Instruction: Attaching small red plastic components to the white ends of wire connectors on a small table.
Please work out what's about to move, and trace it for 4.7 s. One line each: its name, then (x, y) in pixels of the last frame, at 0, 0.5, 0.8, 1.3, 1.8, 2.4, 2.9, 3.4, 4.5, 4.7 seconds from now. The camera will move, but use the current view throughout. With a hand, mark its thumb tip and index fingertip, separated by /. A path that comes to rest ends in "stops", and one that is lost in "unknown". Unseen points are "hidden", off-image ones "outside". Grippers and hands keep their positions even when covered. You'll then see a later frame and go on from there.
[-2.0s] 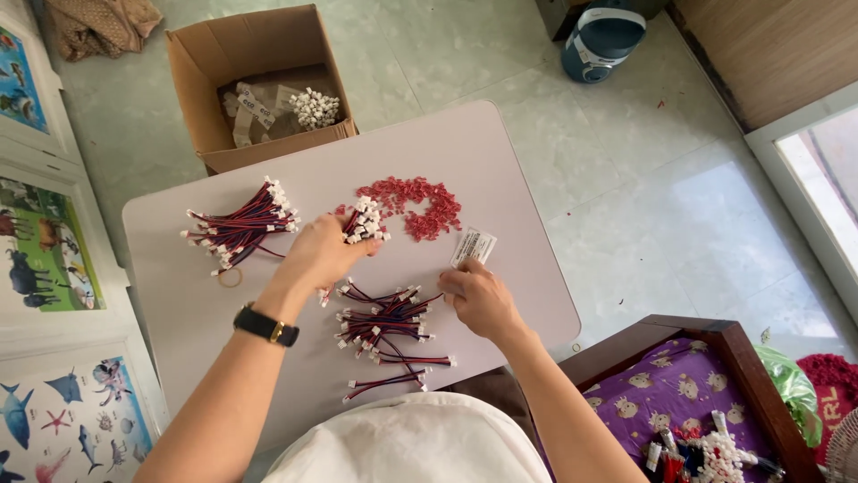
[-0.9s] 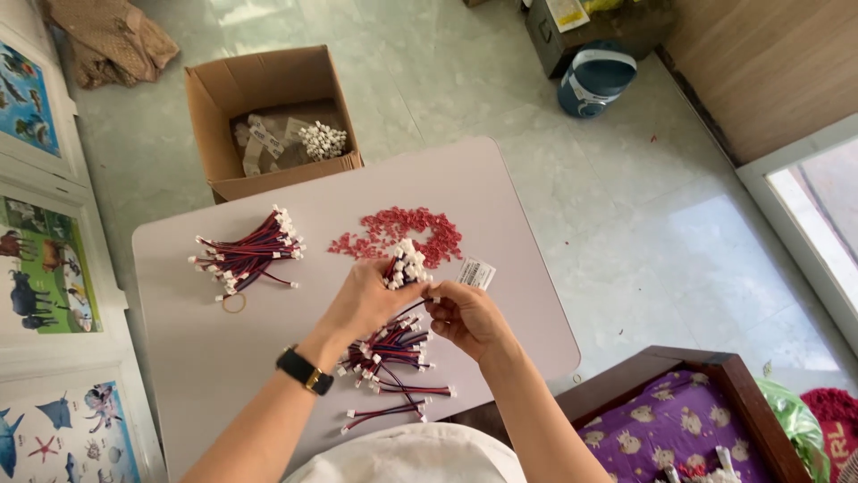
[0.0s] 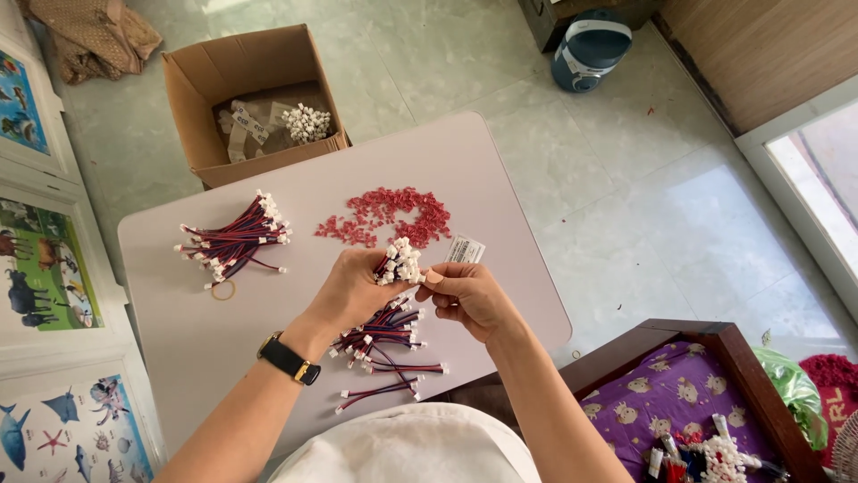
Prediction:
thick bundle of red and blue wires with white connectors: (393, 267) (388, 255) (386, 256) (387, 262) (381, 250) (252, 234) (242, 237) (222, 219) (215, 228) (215, 228)
single red and blue wire with white ends: hidden hidden hidden hidden hidden hidden hidden (418, 354) (428, 328) (428, 325)
pile of small red plastic pieces: (393, 215) (393, 215) (393, 215) (393, 215) (393, 215) (393, 215) (393, 215) (393, 215) (411, 221) (411, 222)
left hand: (416, 281)/(394, 292) (424, 276)/(409, 272) (417, 279)/(410, 271) (412, 282)/(390, 289) (413, 276)/(402, 272) (279, 251)/(274, 257) (246, 255)/(235, 242) (258, 225)/(235, 201) (392, 271)/(406, 261) (415, 261)/(416, 265)
right hand: (425, 275)/(423, 278) (422, 272)/(420, 277) (426, 268)/(423, 273) (424, 270)/(421, 275) (418, 269)/(416, 274) (432, 336)/(446, 339) (453, 379)/(448, 374) (444, 346)/(437, 346) (450, 309)/(444, 314) (453, 306)/(446, 309)

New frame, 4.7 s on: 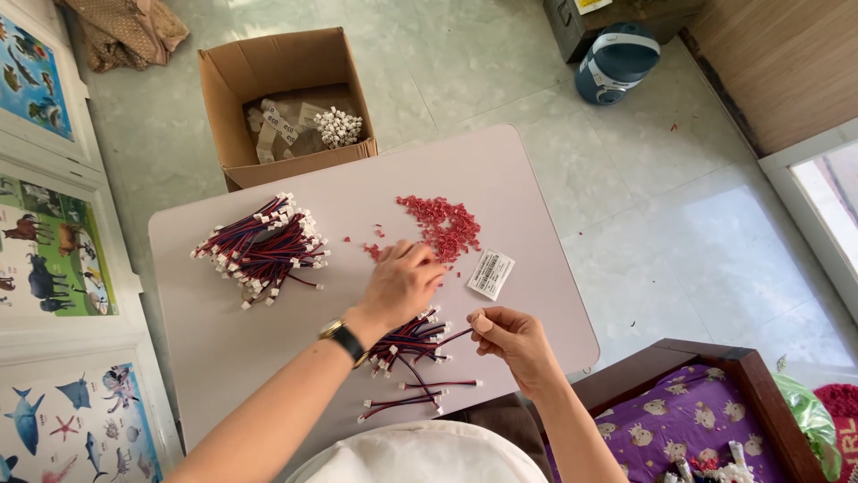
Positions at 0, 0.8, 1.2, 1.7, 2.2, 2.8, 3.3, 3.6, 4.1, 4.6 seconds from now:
small bunch of red and blue wires with white connectors: hidden hidden hidden hidden (413, 272) (418, 276) (419, 279) (440, 303) (429, 293) (424, 287)
single red and blue wire with white ends: (450, 338) (469, 298) (468, 302) (459, 297) hidden hidden hidden hidden hidden hidden
single red and blue wire with white ends: (441, 384) (441, 384) (441, 384) (441, 384) (441, 384) (451, 386) (451, 340) (464, 330) (467, 318) (460, 302)
left hand: (439, 272)/(440, 275) (470, 292)/(473, 296) (463, 303)/(467, 306) (458, 302)/(461, 301) (425, 299)/(429, 284) (432, 283)/(429, 283) (447, 299)/(448, 295) (454, 320)/(467, 321) (462, 318)/(458, 310) (455, 292)/(460, 290)
right hand: (477, 320)/(470, 323) (481, 295)/(471, 296) (474, 302)/(473, 284) (464, 299)/(458, 300) (463, 348)/(457, 345) (495, 376)/(490, 377) (471, 340)/(472, 330) (465, 323)/(463, 315) (465, 308)/(460, 306) (464, 291)/(457, 287)

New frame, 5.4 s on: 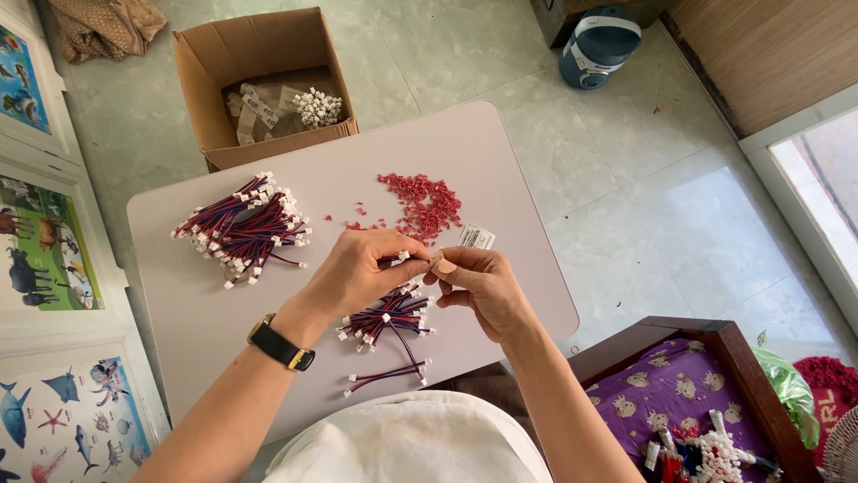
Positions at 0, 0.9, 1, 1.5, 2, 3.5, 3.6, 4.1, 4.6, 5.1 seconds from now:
small bunch of red and blue wires with white connectors: (394, 260) (403, 251) (423, 254) (427, 251) (422, 266) (364, 238) (380, 239) (409, 251) (421, 267) (412, 261)
single red and blue wire with white ends: (389, 372) (389, 372) (403, 375) (433, 322) (440, 280) hidden hidden hidden hidden hidden
single red and blue wire with white ends: hidden hidden hidden (388, 382) (388, 382) (388, 382) (389, 380) (400, 367) (443, 282) (444, 273)
left hand: (424, 266)/(430, 262) (405, 259)/(404, 273) (431, 260)/(424, 262) (434, 262)/(426, 256) (440, 267)/(442, 266) (371, 246)/(377, 253) (390, 244)/(384, 252) (401, 256)/(399, 250) (434, 282)/(432, 277) (439, 274)/(439, 273)
right hand: (435, 262)/(430, 264) (446, 366)/(436, 349) (448, 365)/(442, 358) (450, 319)/(448, 315) (451, 272)/(445, 276) (418, 380)/(437, 367) (428, 379)/(439, 368) (445, 369)/(441, 356) (448, 280)/(453, 264) (453, 262)/(447, 267)

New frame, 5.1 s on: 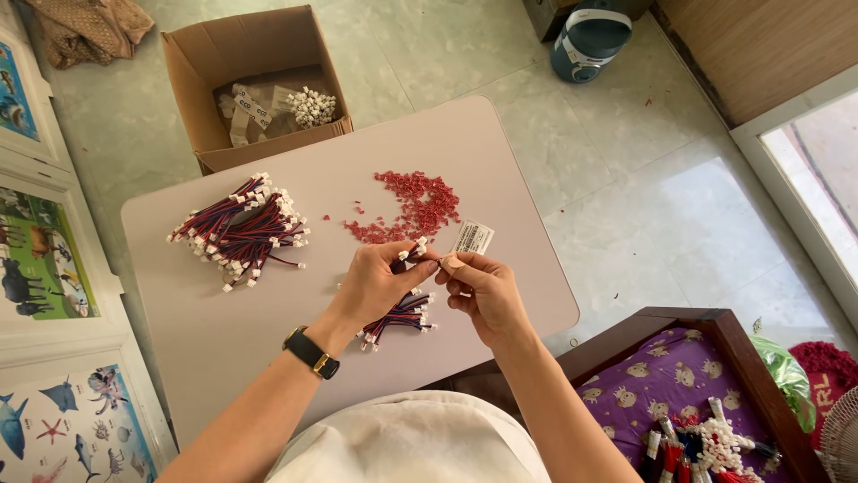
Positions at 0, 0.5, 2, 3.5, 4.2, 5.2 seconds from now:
white printed paper label: (472, 240) (472, 240) (229, 108) hidden hidden hidden
small bunch of red and blue wires with white connectors: (408, 256) (411, 264) (369, 286) (392, 251) (362, 221) (410, 255)
left hand: (435, 269)/(435, 267) (435, 258)/(437, 262) (394, 280)/(397, 278) (421, 262)/(420, 267) (364, 231)/(356, 237) (423, 268)/(411, 276)
right hand: (449, 257)/(443, 262) (444, 252)/(441, 256) (263, 125)/(284, 107) (419, 256)/(418, 262) (428, 286)/(433, 282) (433, 268)/(427, 274)

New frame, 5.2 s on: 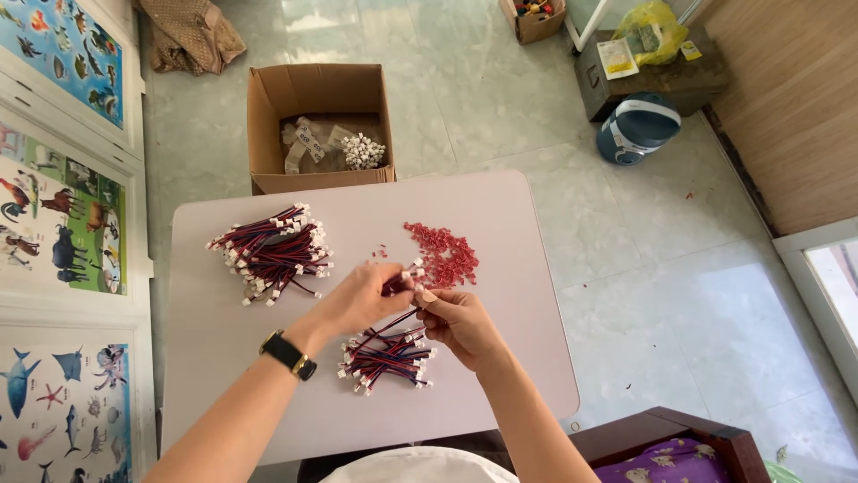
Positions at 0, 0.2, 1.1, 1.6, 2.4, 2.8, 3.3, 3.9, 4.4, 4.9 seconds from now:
small bunch of red and blue wires with white connectors: (402, 278) (400, 293) (380, 300) (381, 292) (387, 287) stops
left hand: (411, 292)/(400, 298) (408, 311)/(398, 311) (395, 308)/(393, 308) (394, 301)/(387, 306) (385, 298)/(379, 299) (389, 295)/(384, 293) (407, 294)/(399, 286) (406, 291)/(408, 291) stops
right hand: (423, 295)/(416, 300) (418, 302)/(414, 305) (410, 304)/(406, 306) (398, 304)/(395, 308) (442, 302)/(440, 305) (442, 290)/(439, 306) (416, 292)/(411, 297) (418, 287)/(414, 289) (419, 286)/(413, 287) (416, 293)/(411, 292)

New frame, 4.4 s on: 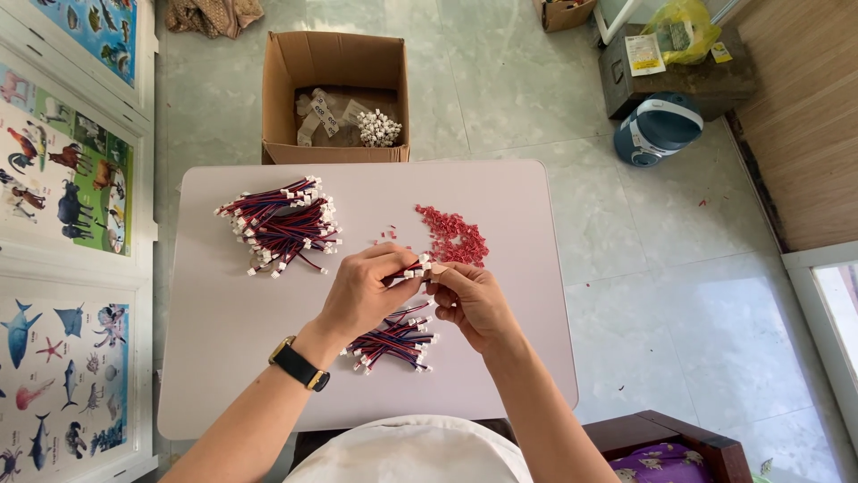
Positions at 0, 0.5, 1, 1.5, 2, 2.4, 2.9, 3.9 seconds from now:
small bunch of red and blue wires with white connectors: (409, 271) (405, 269) (406, 269) (409, 271) (371, 223) (399, 215) (402, 237) (416, 244)
single red and blue wire with white ends: hidden hidden hidden hidden (402, 319) (396, 285) (400, 285) (417, 278)
left hand: (423, 274)/(424, 276) (424, 278)/(422, 277) (419, 281)/(419, 276) (422, 290)/(417, 287) (384, 235)/(383, 253) (395, 224)/(389, 221) (431, 260)/(425, 260) (439, 251)/(426, 262)
right hand: (434, 271)/(428, 272) (431, 278)/(425, 277) (436, 280)/(431, 283) (436, 278)/(430, 287) (430, 317)/(423, 305) (421, 293)/(421, 289) (438, 262)/(430, 267) (442, 259)/(438, 260)

